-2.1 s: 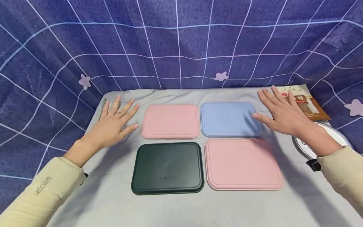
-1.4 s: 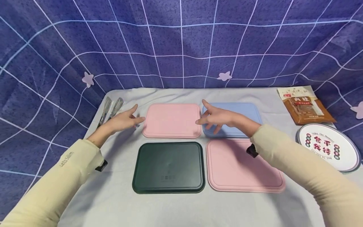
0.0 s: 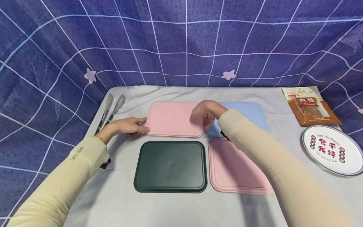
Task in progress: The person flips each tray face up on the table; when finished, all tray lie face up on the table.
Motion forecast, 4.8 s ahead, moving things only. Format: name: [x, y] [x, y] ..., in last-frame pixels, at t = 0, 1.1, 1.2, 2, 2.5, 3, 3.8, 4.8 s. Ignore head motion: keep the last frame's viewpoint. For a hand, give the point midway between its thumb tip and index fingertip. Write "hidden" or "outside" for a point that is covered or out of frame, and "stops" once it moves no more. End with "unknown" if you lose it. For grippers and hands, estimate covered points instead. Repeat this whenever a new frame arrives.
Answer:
pink plastic tray: [175, 119] [172, 119] [172, 119] [171, 119] [171, 117] [171, 115] [173, 111] [177, 111]
left hand: [145, 123] [142, 122] [142, 122] [140, 120] [141, 116] [141, 113] [146, 104] [150, 101]
right hand: [191, 119] [190, 119] [190, 119] [192, 118] [193, 112] [194, 112] [194, 111] [155, 83]

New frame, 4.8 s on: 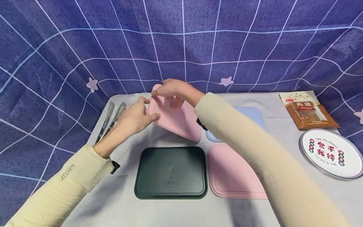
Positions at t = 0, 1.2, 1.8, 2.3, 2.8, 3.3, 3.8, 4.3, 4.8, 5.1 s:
pink plastic tray: [176, 116] [179, 117] [189, 114] [209, 106] [196, 107] [187, 107] [179, 112] [173, 120] [172, 122] [173, 123]
left hand: [150, 108] [155, 106] [155, 109] [145, 109] [152, 115] [149, 113] [145, 116] [140, 120] [140, 123] [142, 124]
right hand: [155, 90] [154, 96] [169, 83] [210, 73] [215, 84] [211, 90] [206, 101] [199, 113] [197, 116] [197, 117]

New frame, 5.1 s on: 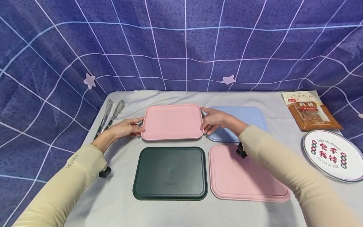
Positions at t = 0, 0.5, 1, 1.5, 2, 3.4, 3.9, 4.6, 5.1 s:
left hand: [141, 123] [141, 124] [142, 125] [142, 124] [142, 124] [143, 124] [143, 124] [143, 118] [179, 107]
right hand: [198, 116] [196, 118] [196, 118] [197, 119] [198, 119] [196, 124] [197, 125] [199, 116] [252, 115]

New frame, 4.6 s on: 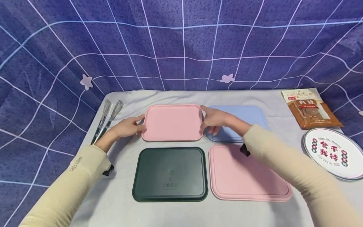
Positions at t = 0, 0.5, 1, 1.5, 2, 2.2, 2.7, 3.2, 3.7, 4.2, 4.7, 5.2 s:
light blue plastic tray: [237, 123] [237, 123] [237, 123] [237, 123] [237, 123] [238, 123] [237, 123] [237, 120] [236, 118] [238, 117] [239, 115] [241, 114]
left hand: [142, 119] [178, 107] [203, 119] [206, 125] [205, 125] [204, 124] [205, 123] [207, 121] [208, 115] [211, 112] [214, 109] [218, 105]
right hand: [198, 116] [252, 114] [263, 120] stops

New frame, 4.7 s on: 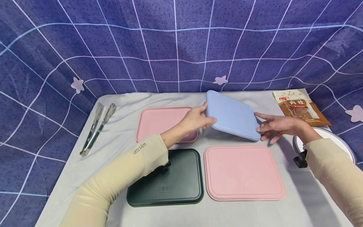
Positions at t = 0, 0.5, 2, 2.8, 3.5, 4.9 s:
light blue plastic tray: [233, 116] [234, 115] [237, 114] [238, 115] [241, 115] [274, 102]
left hand: [208, 110] [211, 107] [217, 105] [218, 104] [223, 104] [216, 120]
right hand: [253, 121] [253, 121] [223, 86] [215, 94] [219, 91] [291, 69]

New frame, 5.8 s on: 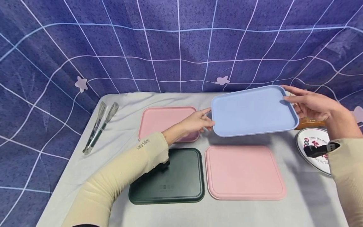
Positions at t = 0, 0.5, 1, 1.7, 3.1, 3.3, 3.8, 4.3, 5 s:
light blue plastic tray: [254, 112] [244, 114] [239, 117] [233, 121] [230, 122] stops
left hand: [210, 115] [205, 114] [202, 113] [199, 118] stops

